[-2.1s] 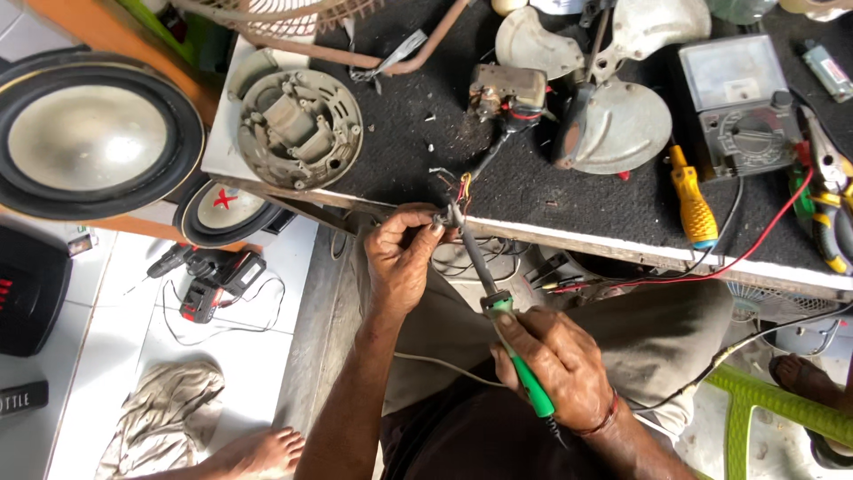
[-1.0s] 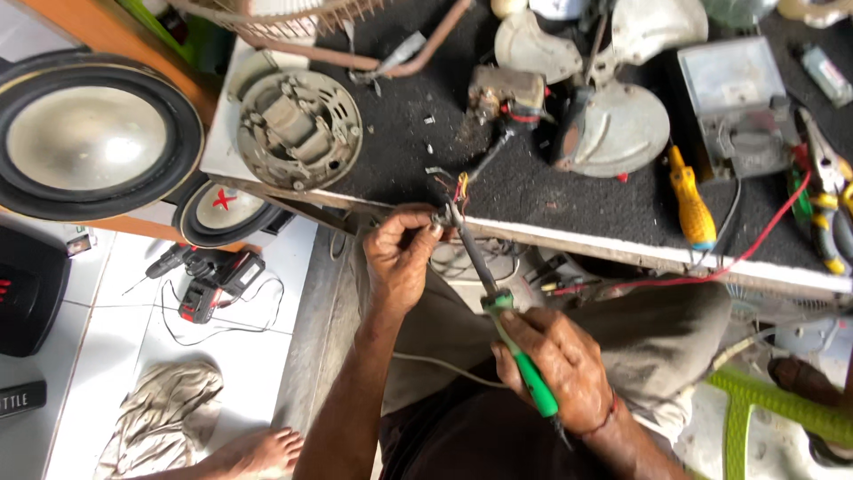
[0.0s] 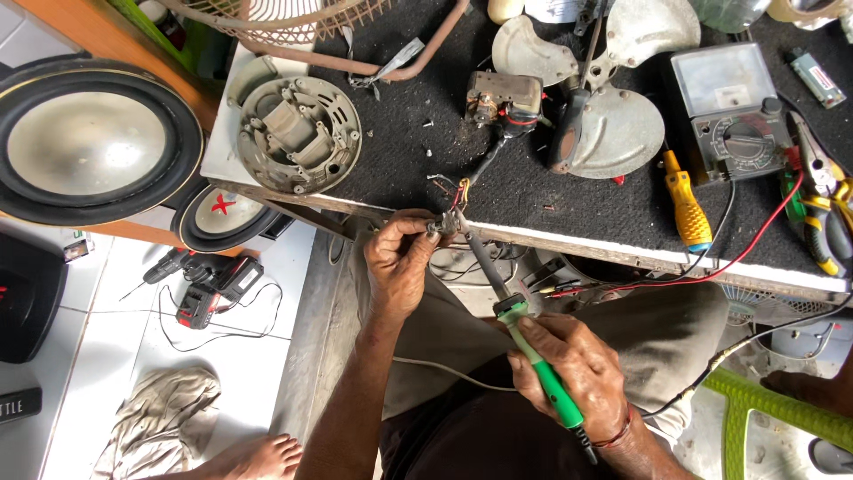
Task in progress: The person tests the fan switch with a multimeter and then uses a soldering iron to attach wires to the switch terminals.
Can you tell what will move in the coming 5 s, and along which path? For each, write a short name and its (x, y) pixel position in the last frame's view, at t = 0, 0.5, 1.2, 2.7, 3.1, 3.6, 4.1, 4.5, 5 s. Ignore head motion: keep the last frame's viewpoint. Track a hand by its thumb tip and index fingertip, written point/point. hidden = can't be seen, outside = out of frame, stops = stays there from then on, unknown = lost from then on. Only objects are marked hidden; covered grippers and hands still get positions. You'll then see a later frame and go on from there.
green-handled soldering iron: (520, 327) (508, 324) (506, 325) (503, 325) (525, 332) (534, 336) stops
left hand: (434, 231)/(432, 232) (433, 231)/(432, 233) (433, 232)/(433, 231) (435, 231)/(434, 230) (423, 234)/(423, 235) (419, 245)/(427, 235) (432, 236)/(425, 230) stops
right hand: (517, 355)/(525, 322) (501, 351)/(506, 321) (496, 352)/(501, 323) (495, 354)/(500, 323) (523, 364)/(534, 327) (531, 368)/(543, 330) stops

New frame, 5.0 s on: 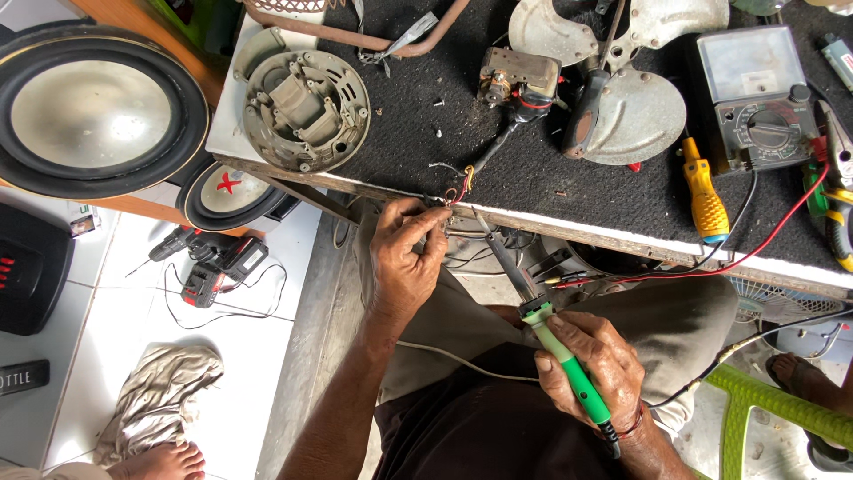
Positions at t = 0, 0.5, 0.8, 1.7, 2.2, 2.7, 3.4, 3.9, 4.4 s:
green-handled soldering iron: (542, 325) (550, 324) (543, 324) (526, 325) (568, 314) (563, 332) (545, 329) (543, 316) (542, 312)
small metal fan switch: (439, 207) (440, 208) (445, 218) (439, 212) (456, 219) (463, 214) stops
left hand: (435, 221)/(448, 210) (438, 223)/(441, 211) (450, 227)/(439, 205) (423, 212)/(429, 207) (443, 230)/(439, 219) (449, 225)/(447, 218) (461, 231)/(453, 224) stops
right hand: (544, 355)/(554, 322) (550, 354)/(562, 321) (543, 355)/(554, 322) (528, 357)/(538, 322) (583, 345)/(585, 313) (559, 382)/(566, 333) (539, 351)/(557, 333) (543, 340)/(562, 325) (545, 337)/(560, 323)

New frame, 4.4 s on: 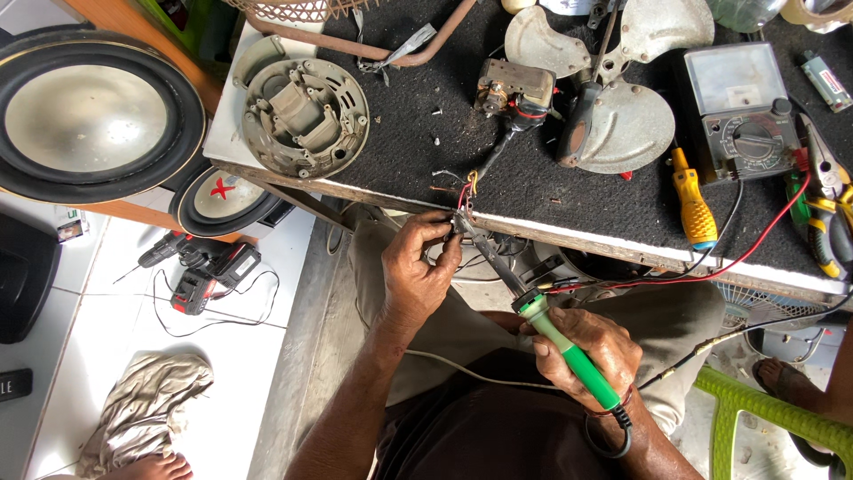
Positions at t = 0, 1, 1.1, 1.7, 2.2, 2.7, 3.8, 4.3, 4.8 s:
green-handled soldering iron: (538, 316) (535, 315) (536, 314) (541, 309) (540, 310) (538, 308) (532, 303) (532, 312) (521, 322)
right hand: (542, 340)/(556, 326) (536, 338)/(554, 321) (538, 336)/(550, 311) (543, 331)/(552, 308) (545, 332)/(552, 309) (543, 332)/(553, 308) (538, 326)/(548, 305) (532, 336)/(544, 318) (520, 343)/(519, 328)

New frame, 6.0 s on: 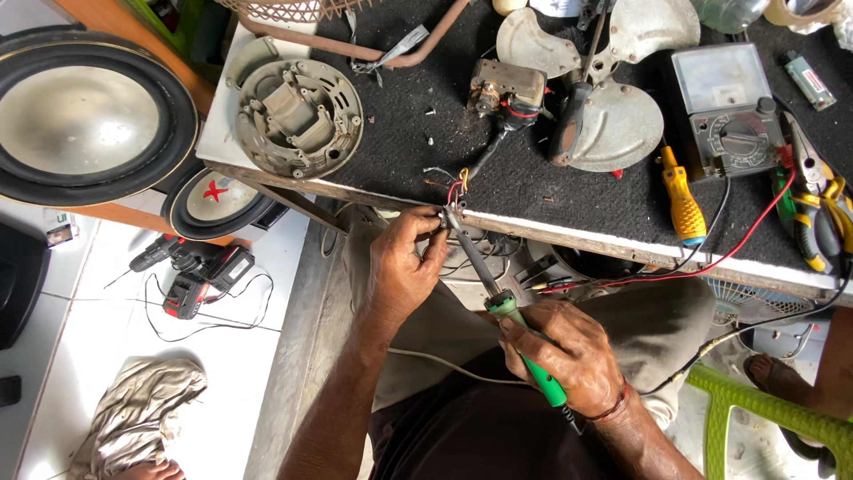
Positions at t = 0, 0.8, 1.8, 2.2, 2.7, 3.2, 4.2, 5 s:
green-handled soldering iron: (508, 316) (509, 313) (511, 316) (507, 310) (572, 339) outside outside (588, 344)
small metal fan switch: (448, 216) (448, 217) (450, 218) (447, 215) (449, 219) (436, 222) (419, 223) (456, 222)
left hand: (444, 233)/(438, 224) (444, 232)/(436, 224) (443, 232)/(438, 225) (442, 231)/(438, 224) (444, 234)/(435, 227) (430, 235)/(424, 230) (415, 233)/(406, 228) (450, 237)/(444, 229)
right hand: (506, 340)/(505, 327) (508, 337)/(506, 318) (505, 339)/(509, 320) (505, 335)/(509, 318) (577, 382)/(595, 351) outside outside (596, 390)/(613, 359)

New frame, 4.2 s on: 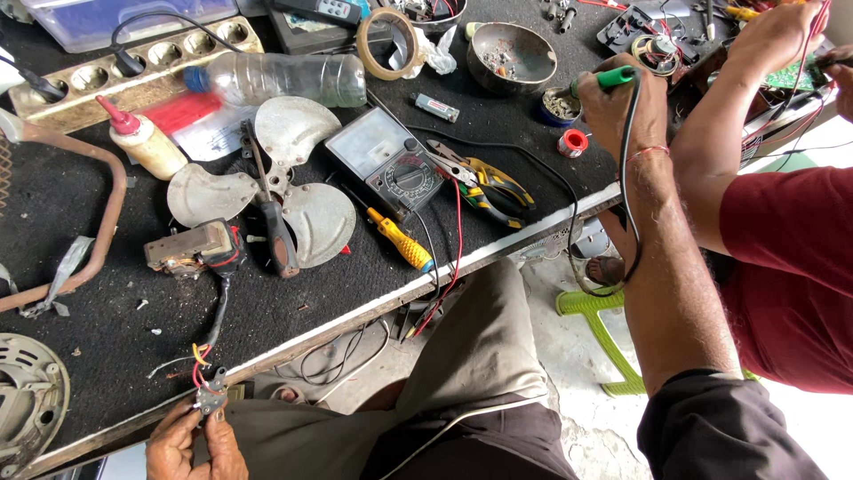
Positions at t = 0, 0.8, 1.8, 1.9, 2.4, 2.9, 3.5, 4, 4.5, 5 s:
green-handled soldering iron: (610, 79) (395, 412) (335, 439) (335, 439) (335, 445) (330, 442) (327, 441) (324, 440) (321, 439) (400, 406)
small metal fan switch: (211, 397) (214, 395) (217, 398) (217, 398) (209, 398) (212, 401) (211, 401) (208, 401) (207, 401) (180, 434)
left hand: (212, 411)/(200, 413) (218, 411)/(203, 412) (223, 408)/(205, 413) (223, 409)/(204, 413) (213, 413)/(194, 416) (216, 413)/(198, 415) (216, 414)/(196, 417) (215, 413)/(195, 416) (213, 415)/(193, 418) (184, 445)/(163, 453)
right hand: (590, 77)/(595, 88) (423, 447)/(417, 411) (352, 465)/(342, 446) (351, 464)/(342, 446) (352, 473)/(344, 450) (346, 466)/(337, 445) (345, 468)/(337, 445) (342, 468)/(333, 447) (343, 467)/(332, 444) (419, 446)/(418, 409)

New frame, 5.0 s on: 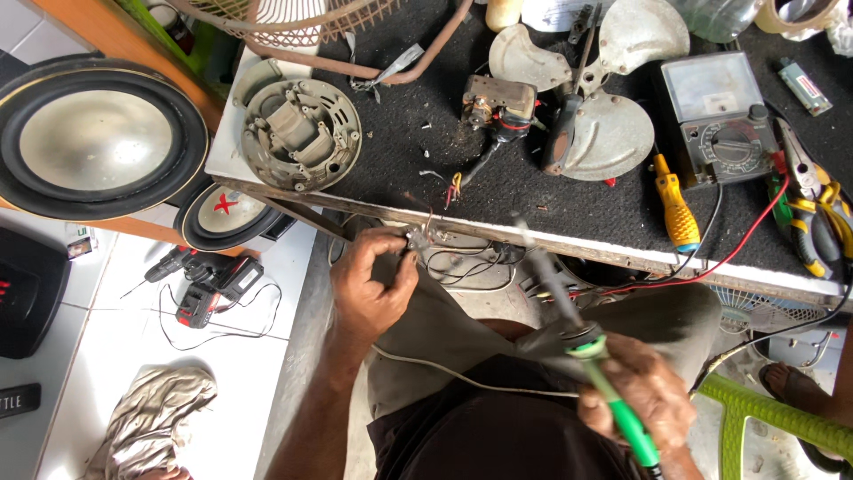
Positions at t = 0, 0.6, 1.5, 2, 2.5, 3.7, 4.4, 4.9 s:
green-handled soldering iron: (588, 349) (683, 348) outside outside hidden hidden hidden hidden
small metal fan switch: (417, 241) (526, 169) hidden hidden (433, 242) (491, 191) stops
black cable with colored wire ends: (472, 169) (472, 169) (472, 169) (472, 169) (472, 169) (501, 169) stops
left hand: (414, 251)/(403, 246) (502, 176)/(504, 165) (420, 238)/(418, 205) (423, 315)/(427, 287) (445, 247)/(433, 215) (494, 197)/(494, 178) (494, 192)/(490, 180) (499, 199)/(492, 182)
right hand: (587, 393)/(604, 363) (680, 395)/(713, 372) outside outside unknown

